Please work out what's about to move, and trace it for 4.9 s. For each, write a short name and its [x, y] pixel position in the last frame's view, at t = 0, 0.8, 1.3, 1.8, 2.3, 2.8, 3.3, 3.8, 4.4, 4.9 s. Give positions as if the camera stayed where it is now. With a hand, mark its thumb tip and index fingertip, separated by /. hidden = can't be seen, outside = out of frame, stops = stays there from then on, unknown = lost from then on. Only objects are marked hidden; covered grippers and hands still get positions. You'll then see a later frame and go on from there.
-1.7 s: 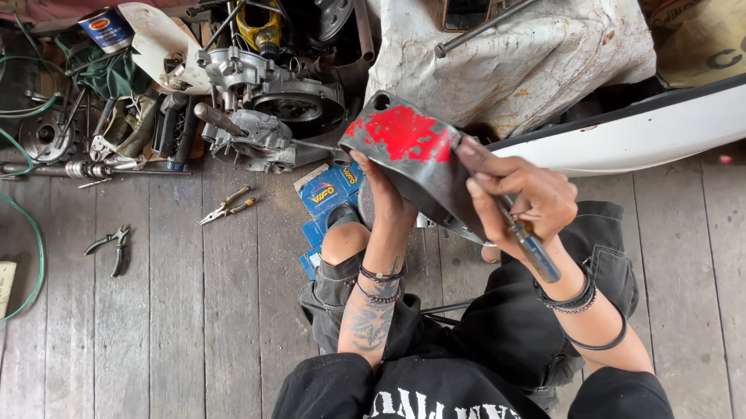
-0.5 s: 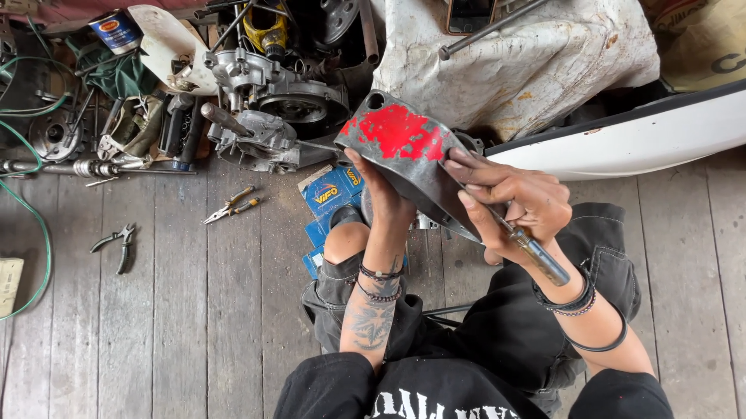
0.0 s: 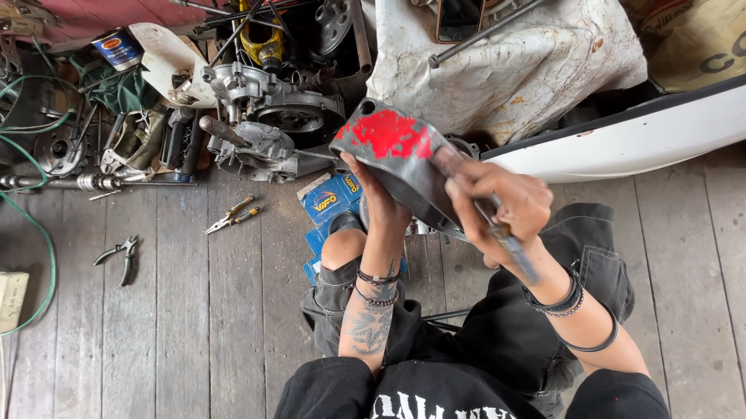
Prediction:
metal engine cover with chipped red paint: [402, 148] [403, 167] [403, 158] [394, 155] [401, 162] [404, 169] [400, 172] [397, 172] [399, 171] [392, 173]
screwdriver with translucent handle: [494, 226] [494, 244] [495, 226] [492, 229] [500, 236] [501, 244] [502, 244] [500, 244] [504, 240] [494, 246]
left hand: [350, 139]/[391, 123] [343, 181]/[373, 145] [355, 169]/[384, 139] [343, 158]/[378, 127] [342, 175]/[375, 139] [340, 187]/[375, 144] [336, 185]/[376, 140] [332, 185]/[373, 139] [335, 184]/[376, 146] [336, 186]/[377, 149]
right hand: [456, 176]/[462, 188] [446, 206]/[461, 219] [450, 177]/[463, 194] [439, 193]/[451, 200] [446, 201]/[459, 207] [448, 209]/[459, 214] [451, 208]/[460, 214] [449, 211]/[457, 216] [448, 203]/[457, 214] [444, 209]/[454, 218]

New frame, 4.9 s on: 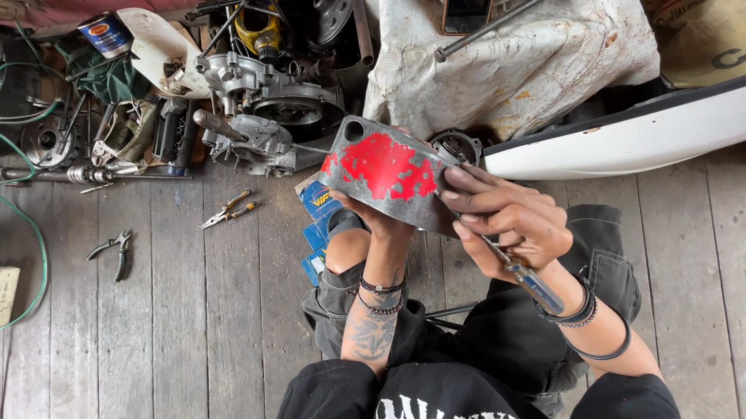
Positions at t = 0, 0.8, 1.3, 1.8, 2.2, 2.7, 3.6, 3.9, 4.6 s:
metal engine cover with chipped red paint: [394, 175] [407, 158] [408, 158] [413, 165] [417, 188] [424, 194] [408, 174] [403, 179] [411, 190]
screwdriver with translucent handle: [506, 260] [517, 240] [511, 237] [517, 226] [572, 249] [538, 272] [549, 237] [541, 234] [533, 240]
left hand: [337, 189]/[379, 150] [366, 156]/[390, 127] [365, 147]/[386, 127] [351, 171]/[391, 149] [348, 195]/[388, 142] [364, 215]/[405, 134] [346, 224]/[375, 171] [333, 225]/[362, 173] [325, 228]/[351, 178]
right hand: [453, 220]/[463, 229] [460, 197]/[473, 208] [459, 188]/[470, 200] [473, 179]/[485, 187] [534, 206]/[555, 203] [489, 235]/[502, 239] [494, 196]/[510, 213] [491, 195]/[504, 213] [485, 198]/[504, 224]

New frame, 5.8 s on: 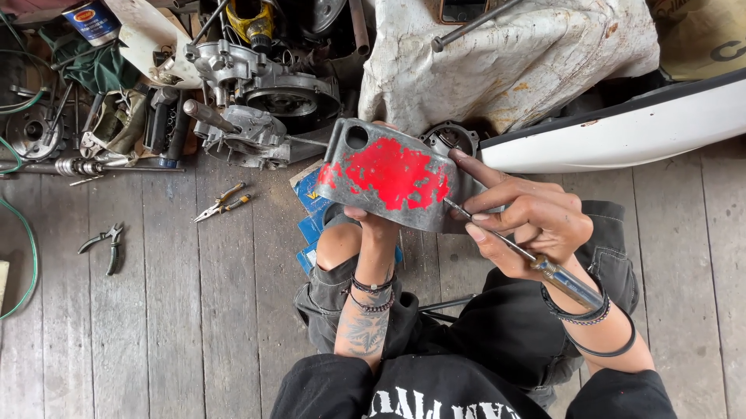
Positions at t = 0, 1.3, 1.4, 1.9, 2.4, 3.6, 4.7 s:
metal engine cover with chipped red paint: [400, 176] [401, 164] [408, 171] [399, 171] [406, 165] [410, 164] [422, 170]
screwdriver with translucent handle: [529, 258] [527, 252] [535, 243] [518, 267] [516, 254] [525, 251] [533, 246]
left hand: [316, 232]/[339, 182] [350, 192]/[374, 140] [349, 191]/[376, 139] [341, 195]/[381, 145] [355, 193]/[381, 143] [347, 164]/[393, 140] [370, 161]/[386, 135]
right hand: [480, 225]/[502, 236] [476, 203]/[491, 221] [485, 199]/[498, 215] [467, 226]/[481, 234] [469, 208]/[488, 224] [470, 202]/[481, 205] [478, 198]/[496, 213]

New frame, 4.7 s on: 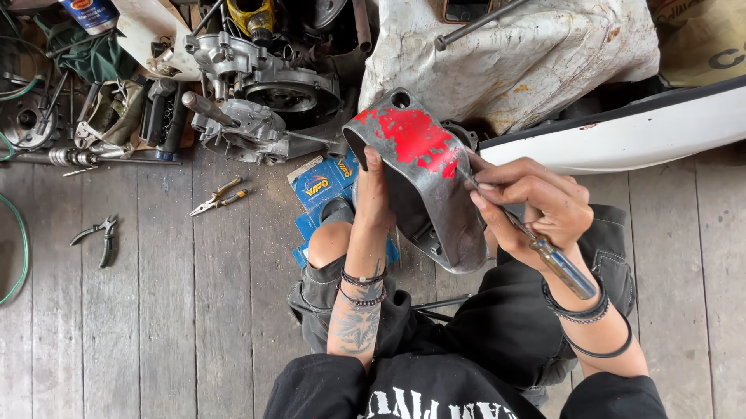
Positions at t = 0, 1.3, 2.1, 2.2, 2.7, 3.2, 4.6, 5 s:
metal engine cover with chipped red paint: [422, 163] [411, 149] [409, 153] [407, 152] [410, 150] [408, 145] [395, 154] [400, 166]
screwdriver with translucent handle: [533, 237] [507, 220] [501, 231] [501, 230] [506, 231] [495, 230] [496, 259] [506, 269]
left hand: [370, 152]/[387, 128] [354, 135]/[363, 121] [343, 141]/[381, 132] [342, 139]/[379, 129] [352, 136]/[377, 127] [355, 130]/[361, 119] [336, 169]/[365, 132] [341, 179]/[377, 133]
right hand: [478, 189]/[496, 205] [455, 171]/[468, 189] [447, 187]/[461, 196] [446, 189]/[460, 197] [450, 187]/[463, 196] [444, 180]/[454, 191] [443, 214]/[454, 216] [448, 224]/[458, 224]

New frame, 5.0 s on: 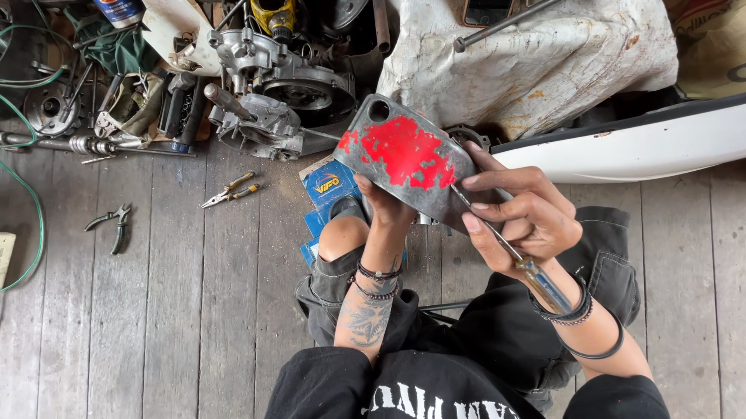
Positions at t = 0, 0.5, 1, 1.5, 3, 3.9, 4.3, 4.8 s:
metal engine cover with chipped red paint: [414, 161] [426, 173] [434, 165] [427, 170] [423, 172] [439, 170] [442, 170] [432, 178]
screwdriver with translucent handle: [518, 258] [566, 268] [609, 252] [604, 233] [579, 242] [561, 266] [561, 277] [567, 272]
left hand: [356, 170]/[392, 128] [367, 187]/[421, 124] [376, 187]/[432, 114] [407, 202]/[421, 108] [378, 202]/[408, 121] [387, 195]/[436, 121] [383, 209]/[432, 120] [360, 210]/[414, 137]
right hand: [462, 213]/[471, 213] [530, 223]/[546, 222] [617, 251]/[621, 207] [611, 199]/[579, 128] [525, 221]/[523, 210] [509, 233]/[529, 225] [520, 243]/[539, 227] [517, 251]/[520, 225]

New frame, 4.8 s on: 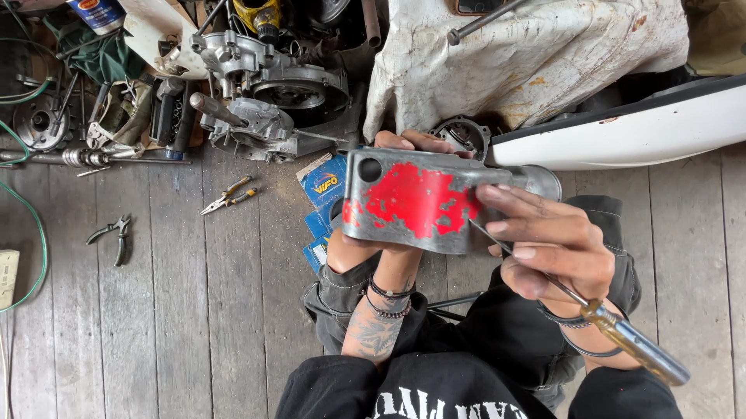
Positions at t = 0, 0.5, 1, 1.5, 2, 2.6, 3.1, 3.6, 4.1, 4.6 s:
metal engine cover with chipped red paint: [431, 199] [417, 194] [421, 181] [426, 165] [419, 160] [423, 156] [424, 157] [421, 155] stops
screwdriver with translucent handle: [580, 303] [575, 268] [574, 249] [562, 228] [565, 226] [560, 222] [558, 216] [558, 225] [553, 218] [554, 217]
left hand: [356, 237]/[409, 155] [344, 219]/[406, 143] [343, 205]/[415, 134] [355, 186]/[389, 137] [346, 176]/[385, 130] [348, 163]/[389, 124] [343, 162]/[388, 129] [341, 160]/[386, 128] [338, 156]/[382, 123] [337, 158]/[383, 130]
right hand: [526, 278]/[528, 250] [502, 240]/[535, 245] [501, 212]/[535, 234] [494, 185]/[529, 212] [497, 189]/[531, 215] [489, 184]/[519, 207] [485, 178]/[516, 205] [486, 186]/[521, 211] [480, 181]/[513, 207] [484, 180]/[515, 208]

